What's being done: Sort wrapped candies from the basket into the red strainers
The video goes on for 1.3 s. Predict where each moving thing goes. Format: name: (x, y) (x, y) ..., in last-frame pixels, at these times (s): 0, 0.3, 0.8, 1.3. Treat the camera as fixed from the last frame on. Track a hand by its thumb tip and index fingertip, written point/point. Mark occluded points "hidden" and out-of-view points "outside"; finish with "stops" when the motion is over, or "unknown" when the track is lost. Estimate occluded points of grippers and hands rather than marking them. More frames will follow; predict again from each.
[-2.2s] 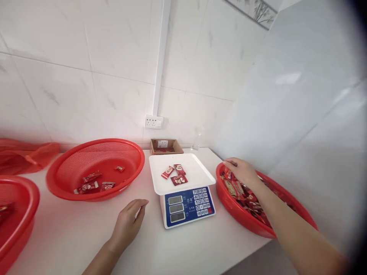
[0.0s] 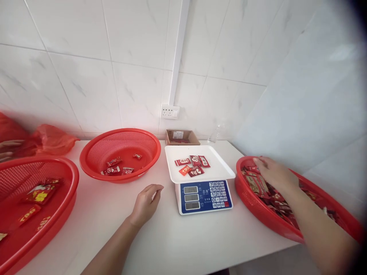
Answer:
right hand: (254, 158)/(256, 160) (267, 171)/(269, 172) (263, 181)/(258, 176) (268, 193)/(268, 196)

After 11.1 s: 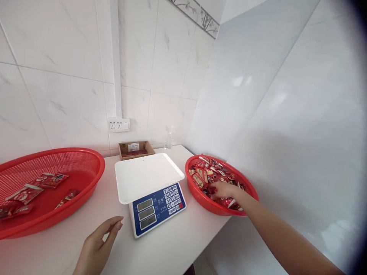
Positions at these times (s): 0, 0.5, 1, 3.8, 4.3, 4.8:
bunch of red wrapped candies: hidden (213, 168) (156, 173) hidden hidden hidden
left hand: (121, 226)/(121, 220) (120, 227)/(123, 221) (115, 225)/(121, 221) (113, 227)/(121, 222) (112, 228)/(122, 224) (110, 228)/(120, 223)
right hand: (212, 195)/(210, 187) (210, 172)/(213, 173) (153, 164)/(155, 166) unknown

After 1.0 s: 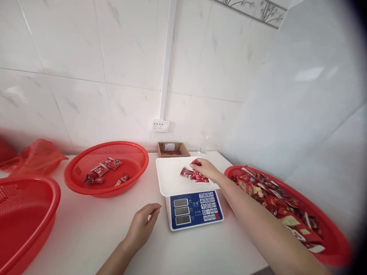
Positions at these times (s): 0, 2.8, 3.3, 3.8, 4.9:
red candy packet with gold lettering: hidden hidden hidden (201, 163) (182, 166)
small red and white candy: hidden hidden hidden (199, 155) (189, 158)

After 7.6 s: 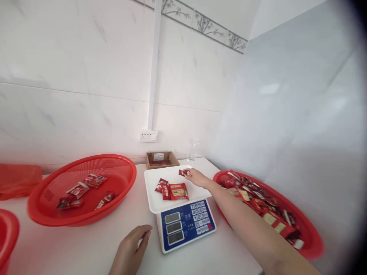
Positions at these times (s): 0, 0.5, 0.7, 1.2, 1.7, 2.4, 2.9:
orange-red and white wrapped candies: hidden hidden hidden (243, 183) (180, 173) (173, 179) (169, 180)

